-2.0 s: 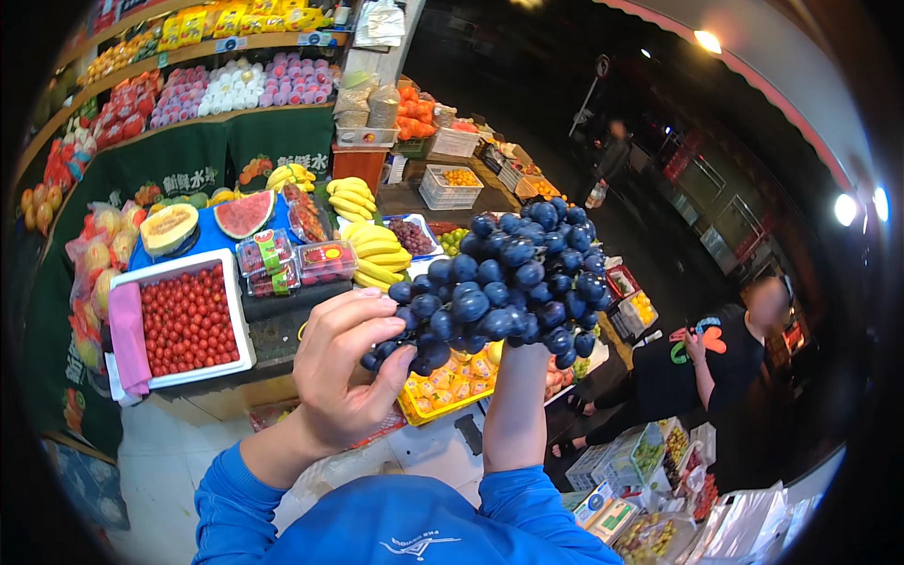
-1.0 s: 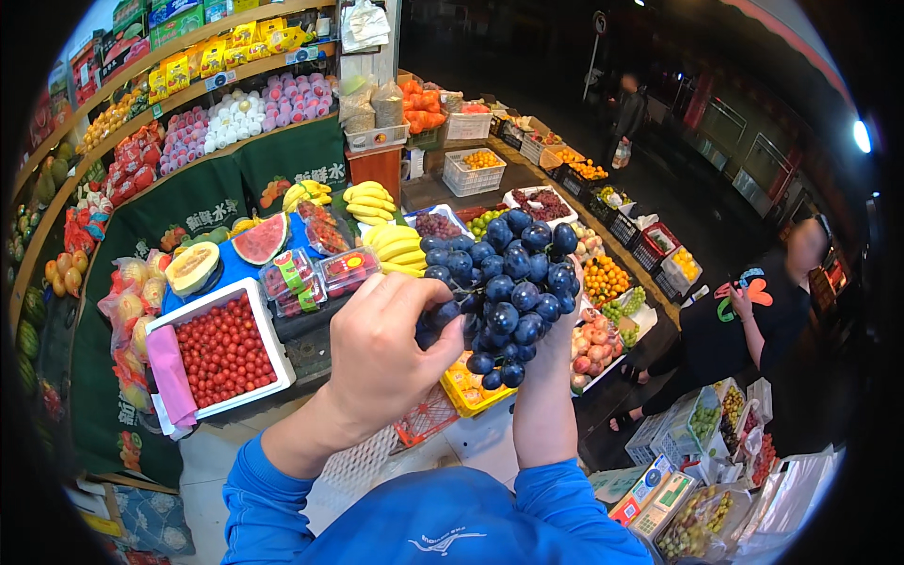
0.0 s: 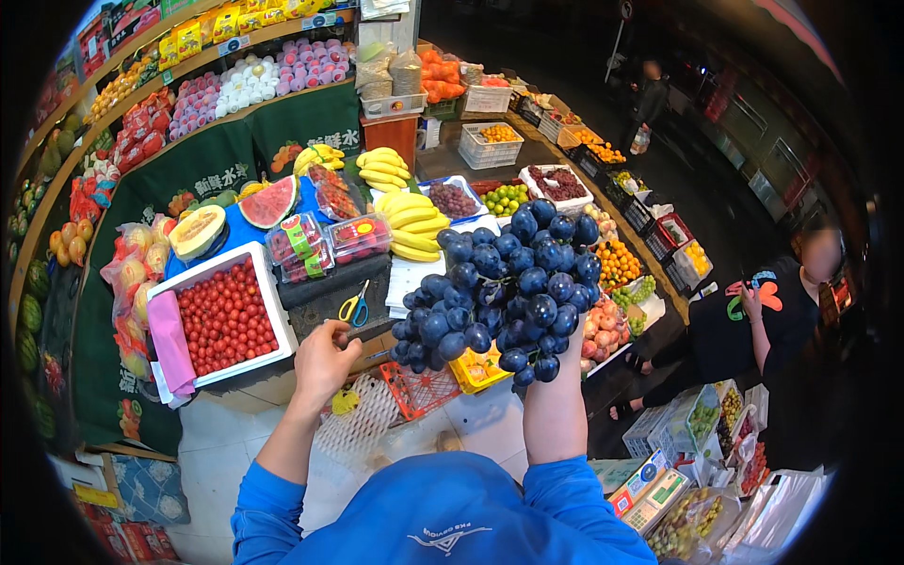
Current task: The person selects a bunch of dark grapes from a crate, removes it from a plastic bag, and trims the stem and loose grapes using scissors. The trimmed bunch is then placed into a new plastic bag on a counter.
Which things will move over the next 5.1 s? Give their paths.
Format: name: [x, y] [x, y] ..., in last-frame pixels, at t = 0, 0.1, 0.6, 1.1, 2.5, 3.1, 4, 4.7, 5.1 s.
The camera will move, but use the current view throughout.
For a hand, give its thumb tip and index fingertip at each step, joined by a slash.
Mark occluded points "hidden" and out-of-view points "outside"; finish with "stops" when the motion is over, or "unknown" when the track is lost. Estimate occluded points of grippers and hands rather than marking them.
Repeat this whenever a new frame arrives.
bunch of dark grapes: [506, 294] [499, 292] [508, 292] [504, 286] [507, 318] [523, 295] [532, 335] [531, 337] [525, 333]
yellow and blue scissors: [356, 305] [356, 305] [356, 305] [356, 305] [356, 305] [367, 321] [434, 383] [436, 368] [440, 371]
left hand: [356, 337]/[346, 330] [354, 327]/[344, 319] [453, 300]/[451, 267] [456, 259]/[459, 259] [360, 325]/[352, 323] [376, 338]/[381, 334] [461, 422]/[440, 412] [473, 406]/[450, 401] [475, 409]/[451, 394]
right hand: [575, 249]/[535, 221] [571, 251]/[530, 223] [566, 247]/[519, 218] [560, 237]/[524, 217] [570, 273]/[546, 269] [578, 257]/[549, 243] [593, 291]/[570, 274] [582, 293]/[562, 282] [576, 297]/[557, 287]

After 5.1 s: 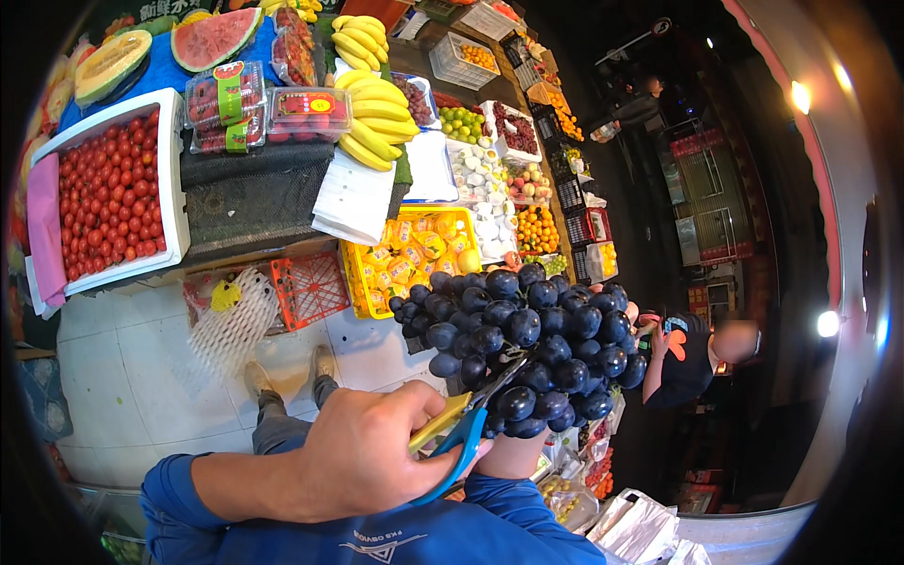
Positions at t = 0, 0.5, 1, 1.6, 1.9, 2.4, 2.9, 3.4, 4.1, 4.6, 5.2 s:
bunch of dark grapes: [525, 346] [513, 340] [493, 332] [485, 301] [469, 289] [463, 287] [475, 300] [471, 316] [465, 318] [464, 311] [546, 155]
yellow and blue scissors: [463, 421] [457, 413] [432, 413] [289, 318] [255, 209] [247, 190] [235, 200] stops
left hand: [472, 449]/[438, 421] [469, 441]/[438, 426] [443, 430]/[415, 414] [302, 328]/[287, 328] [264, 223]/[242, 227] [239, 198]/[238, 198] [386, 316]/[414, 292] [376, 309]/[371, 292] [401, 341]/[391, 319] [264, 252]/[283, 226] [317, 177]/[448, 213]
right hand: [600, 331]/[586, 313] [593, 325]/[579, 312] [587, 313]/[575, 306] [576, 282]/[570, 278] [568, 266]/[553, 255] [559, 263]/[535, 263] [570, 276]/[551, 273] [562, 289]/[547, 284] [556, 282]/[540, 279] [566, 253]/[554, 257] [701, 107]/[679, 65]

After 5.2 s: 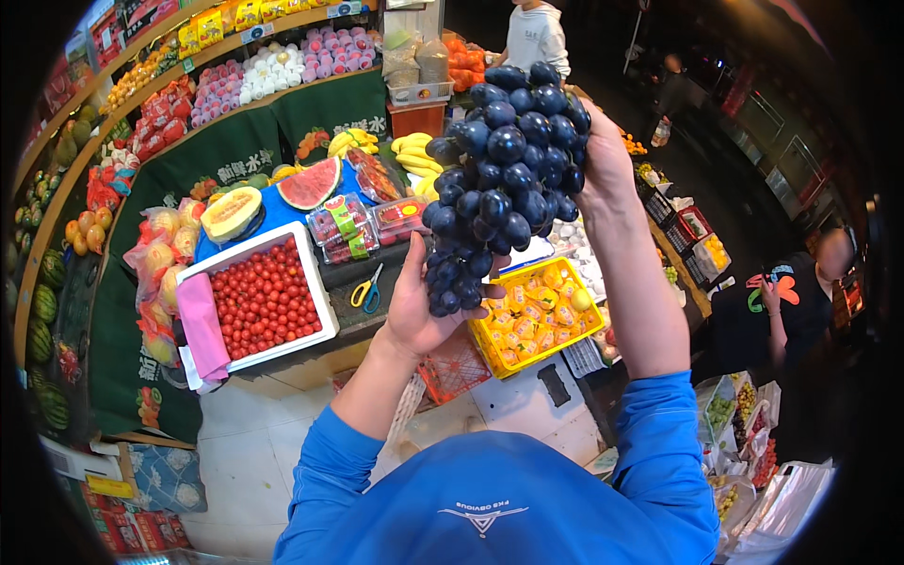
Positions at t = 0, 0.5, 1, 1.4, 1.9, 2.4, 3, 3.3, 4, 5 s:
bunch of dark grapes: [501, 177] [463, 101] [423, 48] [427, 63] [434, 82] [437, 81] [450, 51] [436, 50] [598, 100] [627, 186]
left hand: [409, 232]/[483, 231] [396, 185]/[484, 182] [375, 162]/[456, 153] [335, 157]/[382, 142] [332, 162]/[364, 136] [300, 166]/[332, 135] [348, 159]/[387, 148] [395, 164]/[459, 159] [436, 228]/[485, 195] [496, 234]/[480, 187]
right hand: [561, 95]/[531, 88] outside outside outside outside outside outside outside outside [678, 42]/[670, 72]

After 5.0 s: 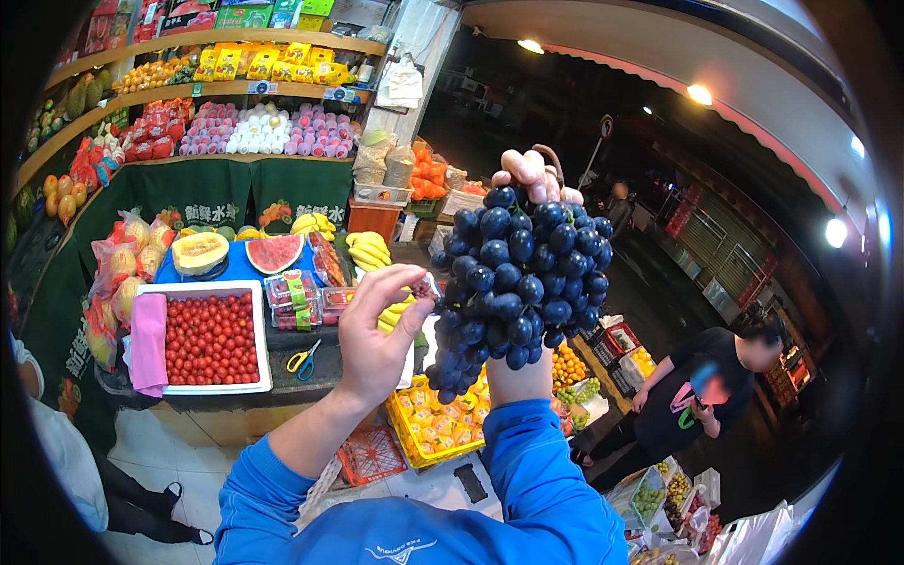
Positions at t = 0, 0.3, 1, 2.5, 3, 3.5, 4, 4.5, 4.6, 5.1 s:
bunch of dark grapes: [520, 282] [524, 304] [427, 381] [228, 376] [234, 371] [257, 370] [276, 363] [284, 383] [280, 378] [287, 366]
yellow and blue scissors: [302, 360] [302, 360] [302, 360] [311, 364] [325, 370] [303, 398] [310, 395] [369, 394] [364, 398] [346, 422]
left hand: [429, 306]/[422, 275] [459, 332]/[450, 306] [407, 303]/[419, 296] [182, 362]/[178, 362] [184, 341]/[177, 349] [217, 334]/[207, 346] [246, 334]/[234, 345] [238, 349]/[230, 366] [237, 346]/[228, 363] [250, 329]/[236, 341]
right hand: [571, 186]/[558, 208] [569, 221]/[553, 247] [437, 334]/[431, 334] [305, 368]/[319, 365] [321, 376]/[327, 368] [299, 404]/[282, 378] [304, 397]/[296, 380] [336, 403]/[339, 385] [344, 406]/[343, 387] [356, 433]/[327, 417]

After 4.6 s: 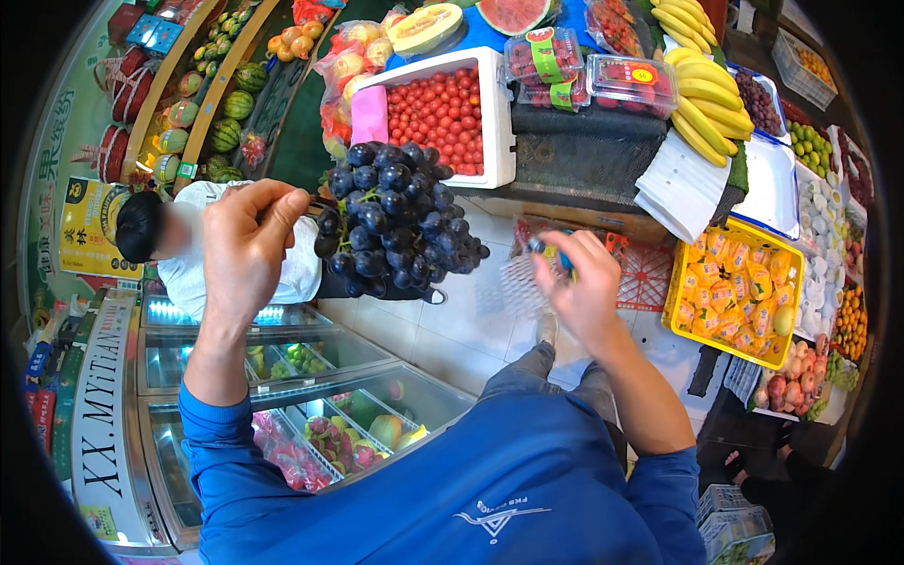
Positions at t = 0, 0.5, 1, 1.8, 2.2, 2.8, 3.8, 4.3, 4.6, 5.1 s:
bunch of dark grapes: [395, 219] [403, 204] [404, 207] [424, 221] [404, 207] [415, 199] [427, 197] [426, 197] [428, 201] [433, 197]
yellow and blue scissors: [564, 264] [484, 306] [505, 282] [532, 311] [646, 353] [511, 311] [489, 286] [579, 291] [577, 300] [521, 263]
left hand: [302, 194]/[302, 211] [309, 171]/[305, 185] [312, 164]/[306, 176] [316, 169]/[310, 187] [307, 161]/[298, 176] [278, 134]/[282, 159] [289, 129]/[289, 160] [311, 149]/[311, 170] [337, 143]/[326, 169] [350, 114]/[336, 145]
right hand: [533, 260]/[545, 230] [494, 325]/[479, 278] [513, 302]/[493, 253] [552, 322]/[504, 287] [660, 351]/[617, 313] [517, 337]/[526, 290] [501, 313]/[510, 257] [568, 305]/[566, 264] [569, 330]/[578, 268] [545, 297]/[539, 221]

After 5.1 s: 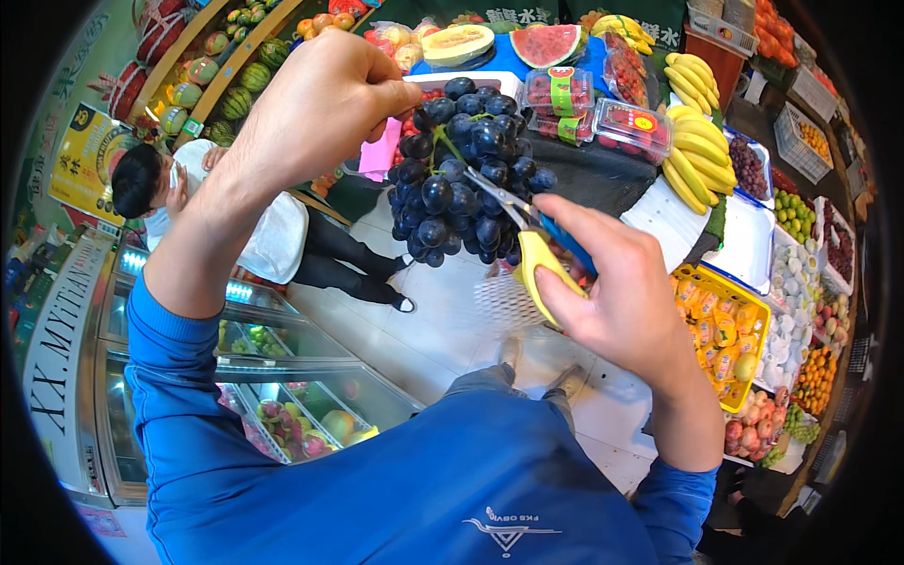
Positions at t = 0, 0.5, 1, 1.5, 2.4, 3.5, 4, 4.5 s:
bunch of dark grapes: [466, 172] [460, 188] [475, 190] [516, 182] [463, 184] [460, 189] [493, 213] [609, 416]
yellow and blue scissors: [534, 233] [584, 207] [603, 188] [593, 261] [588, 282] [587, 185] [602, 194] [602, 194]
left hand: [418, 88]/[394, 111] [444, 117]/[417, 124] [466, 114]/[439, 117] [498, 128]/[474, 134] [427, 138]/[410, 147] [387, 148]/[399, 139] [460, 201]/[468, 190] [606, 397]/[616, 396]
right hand: [546, 271]/[550, 207] [583, 234]/[578, 186] [604, 209]/[590, 174] [578, 240]/[568, 202] [571, 278]/[584, 265] [584, 190]/[588, 186] [504, 226]/[509, 206] [599, 391]/[607, 396]

